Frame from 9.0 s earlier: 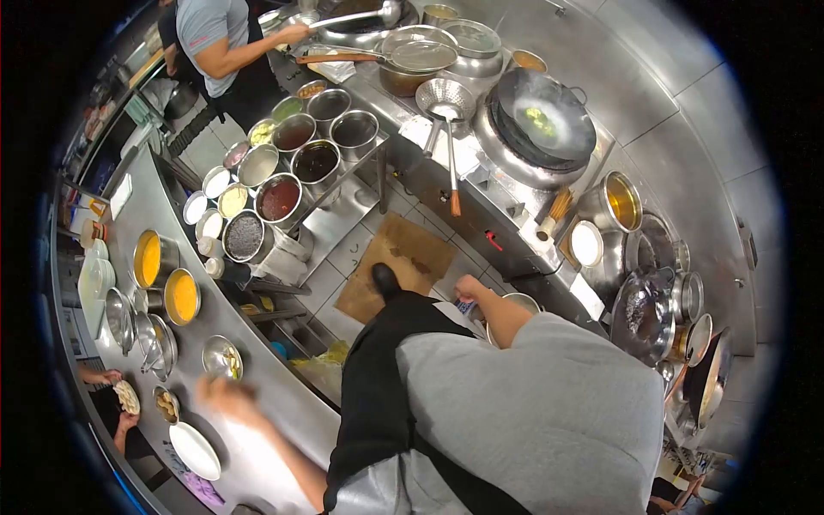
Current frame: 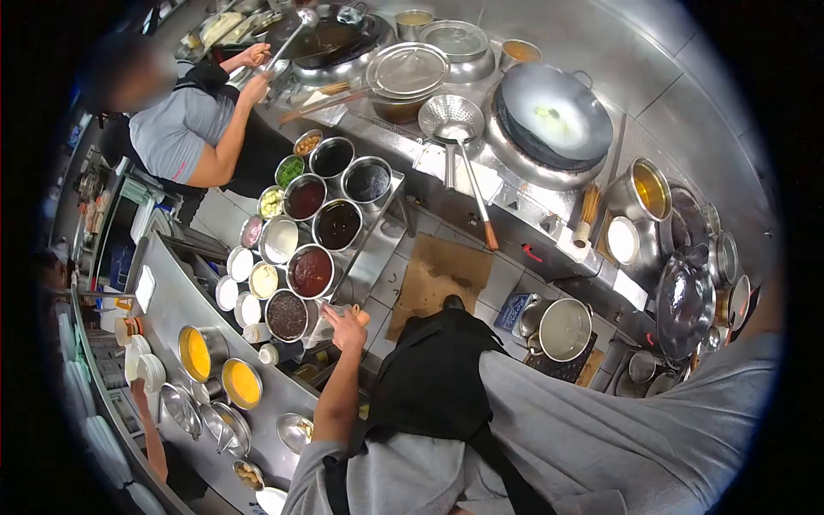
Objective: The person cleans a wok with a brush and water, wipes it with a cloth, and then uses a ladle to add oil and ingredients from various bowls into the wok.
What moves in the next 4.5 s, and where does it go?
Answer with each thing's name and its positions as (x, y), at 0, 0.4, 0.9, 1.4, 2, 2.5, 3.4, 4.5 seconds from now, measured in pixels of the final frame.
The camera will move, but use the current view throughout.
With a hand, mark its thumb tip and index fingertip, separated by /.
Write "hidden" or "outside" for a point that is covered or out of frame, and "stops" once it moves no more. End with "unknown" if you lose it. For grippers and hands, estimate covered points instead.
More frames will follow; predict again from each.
long steel ladle with wooden grip: (471, 180) (471, 180) (471, 180) (471, 180) (471, 180) (471, 180) (558, 146) (570, 143)
folded orange cloth: hidden (360, 315) (361, 316) (361, 317) (362, 317) (356, 298) (539, 174) (547, 167)

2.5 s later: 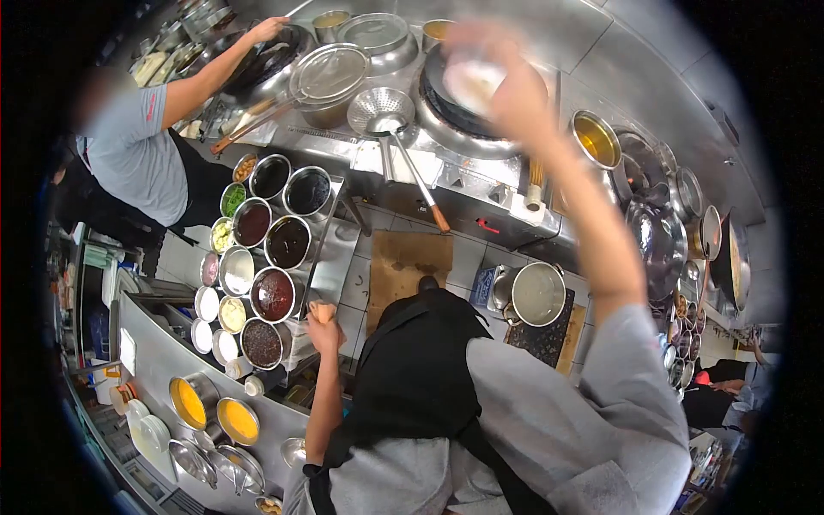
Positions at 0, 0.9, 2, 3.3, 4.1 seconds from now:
large black wok: (466, 88) (466, 88) (466, 88) (485, 87) (487, 82)
long steel ladle with wooden grip: (413, 170) (490, 115) (503, 110) (508, 120) (502, 113)
folded orange cloth: (322, 310) (468, 147) (477, 139) (461, 122) (467, 121)
left hand: (330, 320)/(314, 308) (484, 145)/(468, 132) (485, 123)/(482, 131) (465, 110)/(464, 113) (472, 111)/(470, 113)
right hand: (458, 91)/(467, 73) (502, 154)/(504, 152) (519, 153)/(519, 148) (527, 160)/(524, 156) (526, 160)/(521, 156)

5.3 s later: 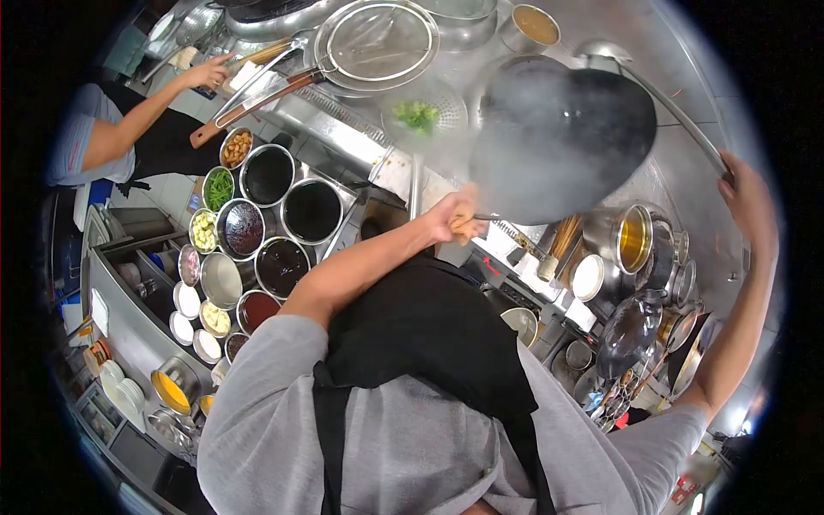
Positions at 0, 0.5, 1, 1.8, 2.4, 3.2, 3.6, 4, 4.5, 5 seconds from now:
large black wok: (561, 142) (553, 124) (558, 130) (558, 130) (558, 130) (569, 132) (564, 132) stops
long steel ladle with wooden grip: (672, 108) (542, 39) (500, 35) (457, 157) (433, 181) (422, 183) stops
bamboo wok brush: (559, 247) (559, 247) (559, 247) (568, 245) (578, 178) (596, 185) (574, 174) (602, 199) (616, 138) (591, 116)
folded orange cloth: (463, 225) (516, 166) (436, 117) (500, 232) (492, 196) (515, 168) stops
left hand: (473, 200)/(482, 209) (526, 162)/(511, 155) (446, 99)/(464, 106) (516, 236)/(502, 216) (511, 200)/(492, 186) (524, 166)/(519, 161) (525, 164)/(519, 159) (525, 165)/(520, 161) (523, 166)/(505, 156) (525, 167)/(507, 159)
right hand: (719, 182)/(720, 155) (547, 73)/(551, 80) (512, 53)/(512, 55) (550, 260)/(572, 260) (586, 192)/(590, 178) (593, 194)/(591, 192) (579, 190)/(579, 179) (616, 203)/(614, 193) (610, 153)/(609, 147) (580, 141)/(587, 126)

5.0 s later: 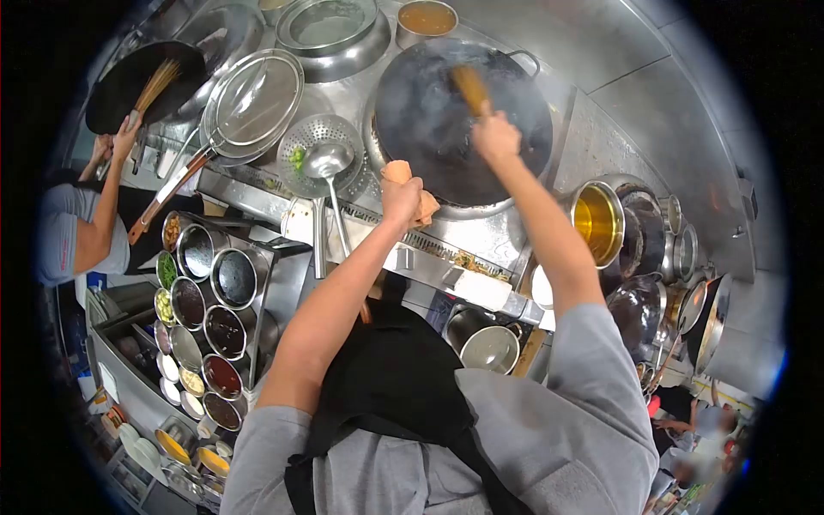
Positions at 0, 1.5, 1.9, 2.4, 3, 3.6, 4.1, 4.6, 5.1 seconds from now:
large black wok: (463, 122) (506, 123) (528, 136) (463, 127) stops
long steel ladle with wooden grip: (339, 219) (339, 219) (339, 219) (339, 219) (367, 48) (388, 87) (365, 171) (339, 215) (338, 222)
bamboo wok brush: (474, 94) (559, 242) (534, 215) (515, 250) (515, 250) (515, 250) (513, 251) (500, 187) (463, 163)
folded orange cloth: (409, 189) (446, 161) (474, 160) (404, 185) (260, 320) (301, 167) (381, 244) (368, 260) (412, 189)
left hand: (418, 182)/(402, 177) (465, 166)/(422, 132) (482, 182)/(458, 150) (411, 180)/(394, 174) (258, 315)/(274, 290) (292, 143)/(334, 133) (392, 255)/(381, 230) (376, 261)/(355, 245) (419, 179)/(405, 175)
right hand: (484, 128)/(490, 108) (527, 241)/(540, 214) (502, 228)/(517, 205) (389, 292)/(395, 280) (357, 84)/(359, 92) (384, 127)/(381, 125) (487, 268)/(516, 261) (512, 232)/(522, 204) (481, 174)/(480, 162)

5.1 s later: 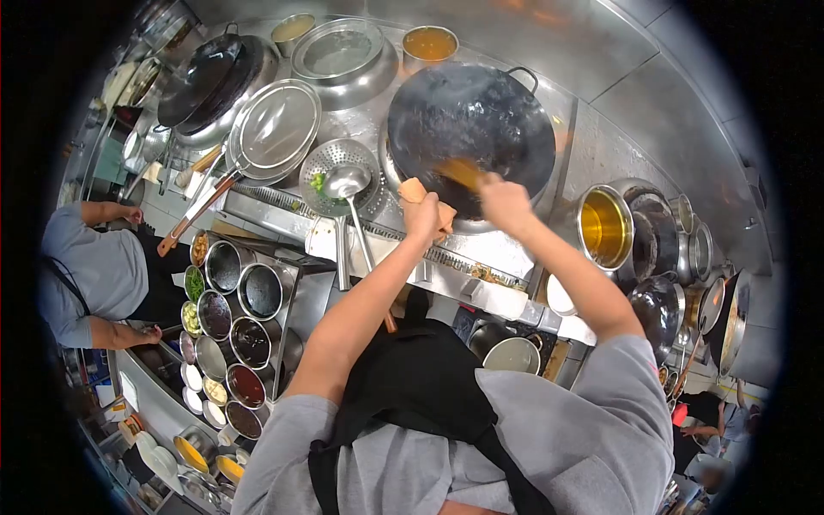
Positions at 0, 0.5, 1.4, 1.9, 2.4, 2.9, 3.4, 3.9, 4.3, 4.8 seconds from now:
large black wok: (471, 139) (472, 141) (470, 142) (467, 157) (546, 143) (481, 167) (473, 149) stops
long steel ladle with wooden grip: (362, 239) (362, 239) (362, 239) (362, 239) (362, 239) (362, 239) (366, 225) (576, 270) (596, 294) (594, 278)
bamboo wok brush: (469, 175) (507, 169) (534, 146) (537, 211) (509, 206) (533, 266) (517, 274) stops
folded orange cloth: (426, 205) (425, 205) (424, 203) (404, 210) (506, 169) (398, 209) (433, 218) (299, 369) (301, 373) (367, 329)
left hand: (432, 194)/(419, 192) (433, 197)/(425, 192) (426, 194)/(420, 192) (414, 205)/(385, 188) (514, 194)/(486, 158) (413, 207)/(384, 188) (437, 205)/(429, 205) (302, 370)/(313, 347) (299, 372)/(308, 340) (374, 325)/(380, 306)
right hand: (487, 185)/(485, 174) (508, 185)/(510, 177) (529, 170)/(533, 162) (543, 242)/(548, 222) (509, 249)/(517, 223) (517, 280)/(533, 273) (378, 305)/(385, 299) (527, 357)/(527, 352) (564, 340)/(565, 339) (562, 342)/(565, 338)

